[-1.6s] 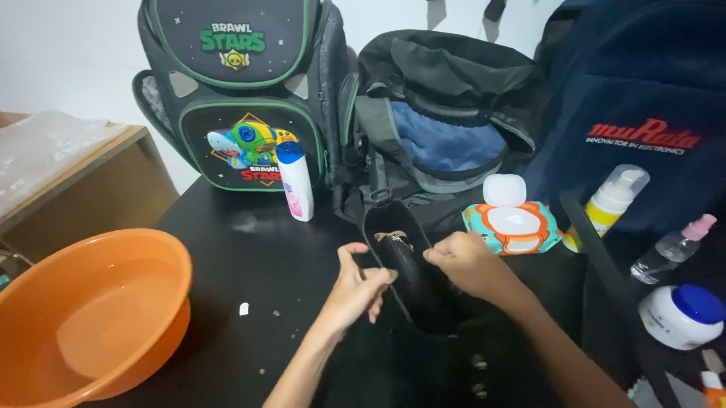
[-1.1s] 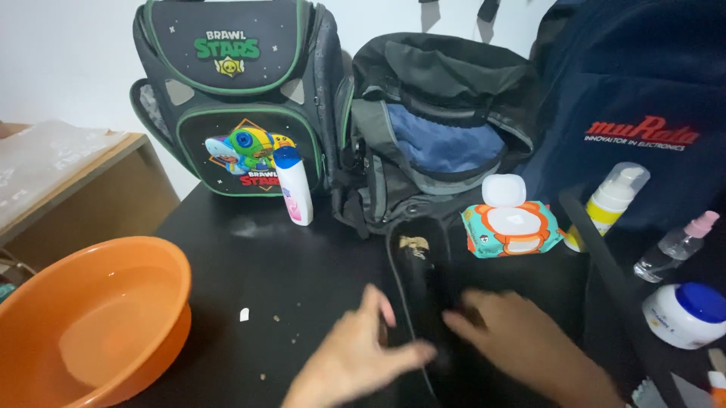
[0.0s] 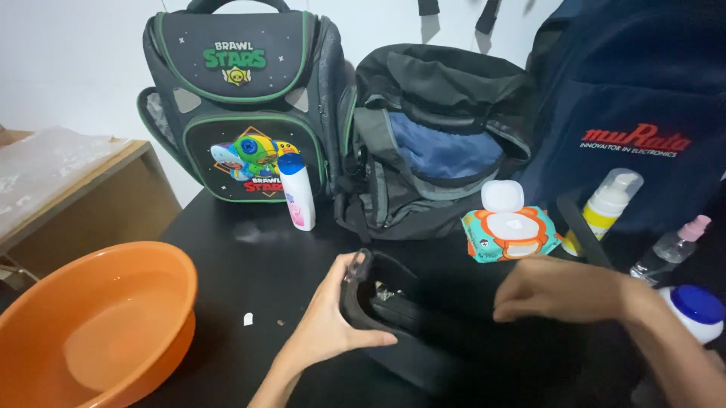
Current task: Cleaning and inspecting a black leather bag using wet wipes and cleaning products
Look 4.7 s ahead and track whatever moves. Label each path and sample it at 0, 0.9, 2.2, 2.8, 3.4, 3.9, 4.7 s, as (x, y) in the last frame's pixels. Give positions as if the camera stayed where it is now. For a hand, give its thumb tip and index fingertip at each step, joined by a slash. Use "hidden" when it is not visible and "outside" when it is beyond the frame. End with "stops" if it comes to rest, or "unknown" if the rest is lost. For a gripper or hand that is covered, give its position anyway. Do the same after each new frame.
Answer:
black leather bag: (448, 334) (458, 346) (453, 343) (449, 317) (433, 312) (418, 310) (407, 303)
orange plastic basin: (91, 326) (112, 311) (203, 268) stops
left hand: (396, 335)/(372, 260) (159, 345)/(161, 335) (258, 297)/(256, 283) (387, 332)/(354, 248) (388, 310)/(345, 258) (373, 309)/(337, 263) (371, 298)/(337, 259)
right hand: (494, 317)/(513, 331) (509, 375)/(576, 356) (566, 385)/(557, 330) (511, 215)/(526, 205) (514, 222)/(517, 231) (505, 247)/(511, 222) (515, 212)/(513, 211)

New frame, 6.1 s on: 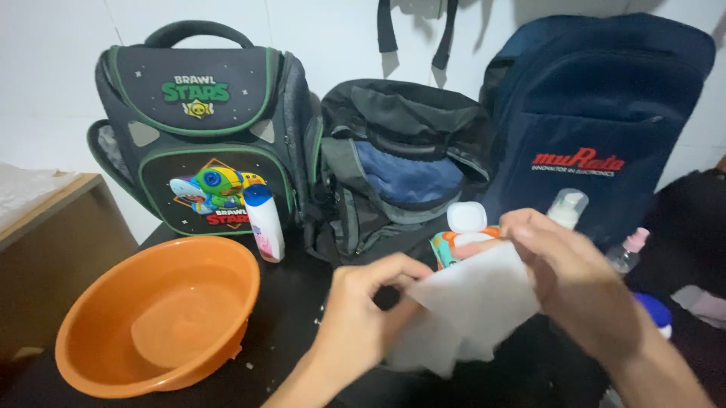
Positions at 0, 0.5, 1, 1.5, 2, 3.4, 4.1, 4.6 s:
black leather bag: (437, 380) (437, 380) (419, 337) (410, 334) (433, 342) (414, 344) (404, 333) (395, 339)
white wet wipe: (465, 306) (690, 337) (685, 369) (339, 353) (409, 314) (366, 340) (393, 319) (431, 286)
left hand: (435, 291)/(437, 287) (338, 356)/(329, 258) (349, 297)/(352, 295) (319, 322)/(316, 304) (341, 307)/(344, 311) (340, 311)/(341, 290) (327, 310)/(334, 293) (325, 309)/(335, 294)
right hand: (517, 227)/(504, 245) (685, 334)/(674, 328) (681, 359)/(704, 378) (306, 399)/(295, 362) (365, 377)/(394, 302) outside/(346, 334) (357, 387)/(365, 319) (425, 289)/(423, 253)

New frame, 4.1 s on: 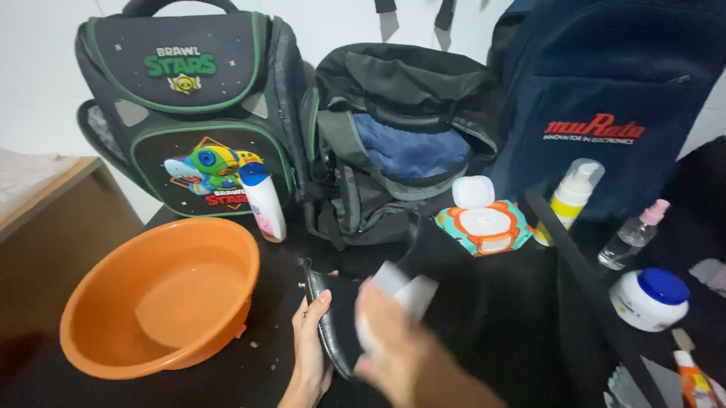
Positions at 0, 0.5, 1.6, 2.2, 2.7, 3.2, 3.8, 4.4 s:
black leather bag: (403, 317) (394, 325) (398, 332) (395, 337) (412, 358) (419, 350) (420, 352) (413, 365)
white wet wipe: (395, 300) (435, 265) hidden (479, 315) (436, 282) (364, 338) (362, 349) (385, 367)
left hand: (327, 292)/(335, 274) (324, 291)/(335, 275) (326, 299)/(337, 274) (326, 297)/(339, 276) (361, 355)/(352, 276) (364, 400)/(348, 318) (360, 370)/(335, 319) (351, 377)/(331, 302)
right hand: (359, 368)/(365, 301) (429, 269)/(427, 232) outside/(359, 370) (441, 320)/(455, 317) (492, 296)/(494, 286) (360, 380)/(361, 385) (341, 377)/(316, 359) (412, 373)/(369, 369)

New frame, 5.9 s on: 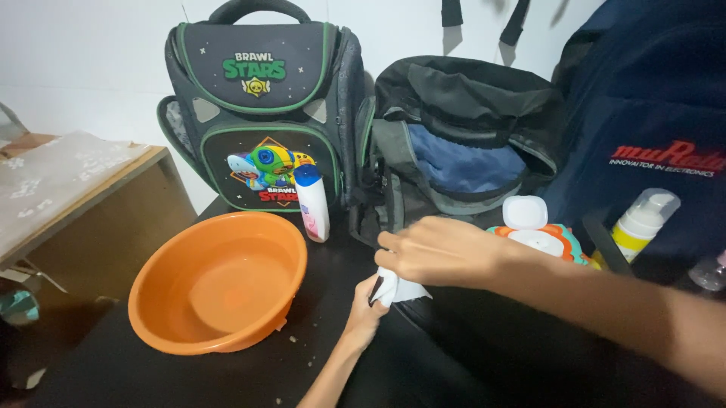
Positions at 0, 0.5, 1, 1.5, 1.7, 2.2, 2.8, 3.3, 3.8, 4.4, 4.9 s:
black leather bag: (476, 340) (486, 341) (486, 352) (474, 339) (473, 344) (475, 347) (473, 345) (487, 350) (484, 348) (480, 348) (472, 351)
white wet wipe: (397, 288) (450, 224) (405, 293) (419, 258) (406, 273) (410, 273) (415, 261) (423, 282) (431, 283) (405, 274) (391, 276)
left hand: (383, 300)/(389, 299) (387, 309)/(414, 281) (412, 304)/(413, 300) (376, 294)/(390, 281) (379, 294)/(399, 294) (379, 298)/(403, 298) (373, 295)/(384, 282) (394, 306)/(397, 308) (391, 303)/(395, 310) (382, 296)/(404, 291) (376, 292)/(384, 296)
right hand: (408, 259)/(407, 264) (468, 194)/(456, 186) (408, 268)/(402, 278) (426, 251)/(423, 220) (407, 268)/(412, 273) (432, 269)/(421, 275) (430, 274)/(406, 205) (441, 287)/(397, 196) (444, 287)/(422, 193) (415, 269)/(389, 253) (397, 271)/(400, 270)

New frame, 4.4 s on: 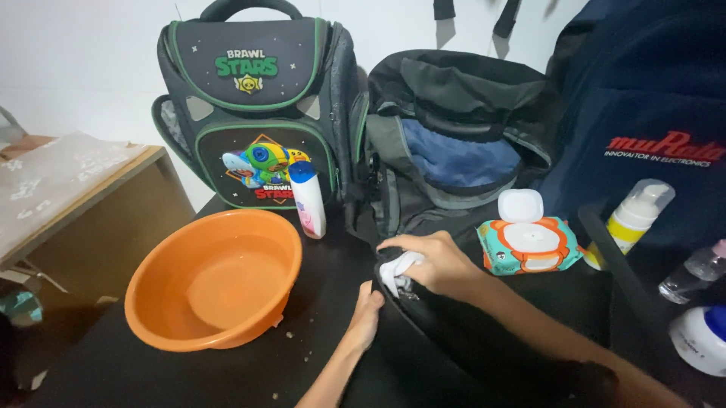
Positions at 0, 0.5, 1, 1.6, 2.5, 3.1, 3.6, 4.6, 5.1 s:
black leather bag: (474, 342) (468, 346) (468, 344) (468, 359) (459, 369) (474, 360) (462, 341) (475, 349) (515, 318)
white wet wipe: (398, 271) (385, 273) (425, 302) (424, 305) (462, 329) (528, 368) (401, 246) (536, 316) (613, 236)
left hand: (377, 292)/(400, 288) (373, 289)/(381, 293) (372, 291)/(389, 297) (380, 309)/(397, 305) (386, 319)/(398, 307) (395, 318)/(397, 305) (368, 299)/(387, 283) (381, 307)/(383, 282) outside/(445, 395)
right hand: (409, 265)/(383, 250) (391, 268)/(394, 266) (448, 312)/(399, 242) (443, 309)/(447, 301) (497, 359)/(446, 332) (588, 397)/outside (435, 260)/(386, 256) (583, 328)/(598, 328) (600, 251)/(579, 208)

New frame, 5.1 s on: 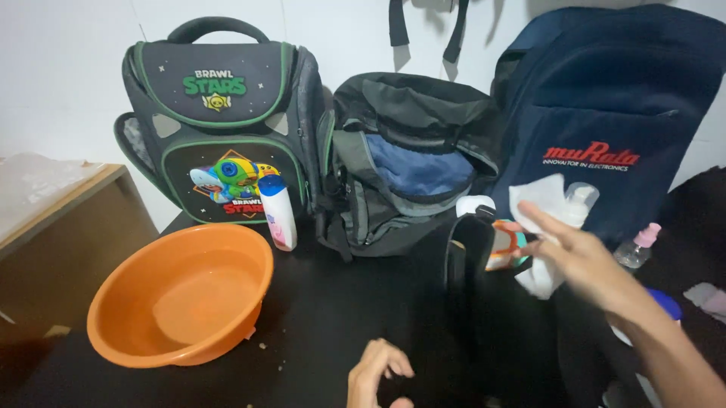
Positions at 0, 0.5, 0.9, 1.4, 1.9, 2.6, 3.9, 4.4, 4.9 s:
black leather bag: (467, 300) (445, 302) (455, 309) (417, 325) (432, 322) (431, 325) (438, 317) stops
white wet wipe: (544, 227) (505, 260) (510, 240) (459, 280) (454, 294) (406, 259) (390, 286) (390, 278) (370, 260)
left hand: (402, 400)/(412, 378) (424, 239)/(396, 230) (433, 250)/(404, 242) (339, 286)/(343, 264) (386, 331)/(362, 280) (378, 316)/(371, 271) (374, 307)/(351, 250) (362, 304)/(330, 243) (372, 302)/(341, 252)
right hand: (534, 239)/(518, 204) (489, 248)/(498, 247) (526, 220)/(496, 215) (484, 257)/(445, 269) (453, 283)/(447, 265) (440, 251)/(413, 235) (406, 262)/(413, 274) (404, 267)/(411, 269) (319, 336)/(347, 272)

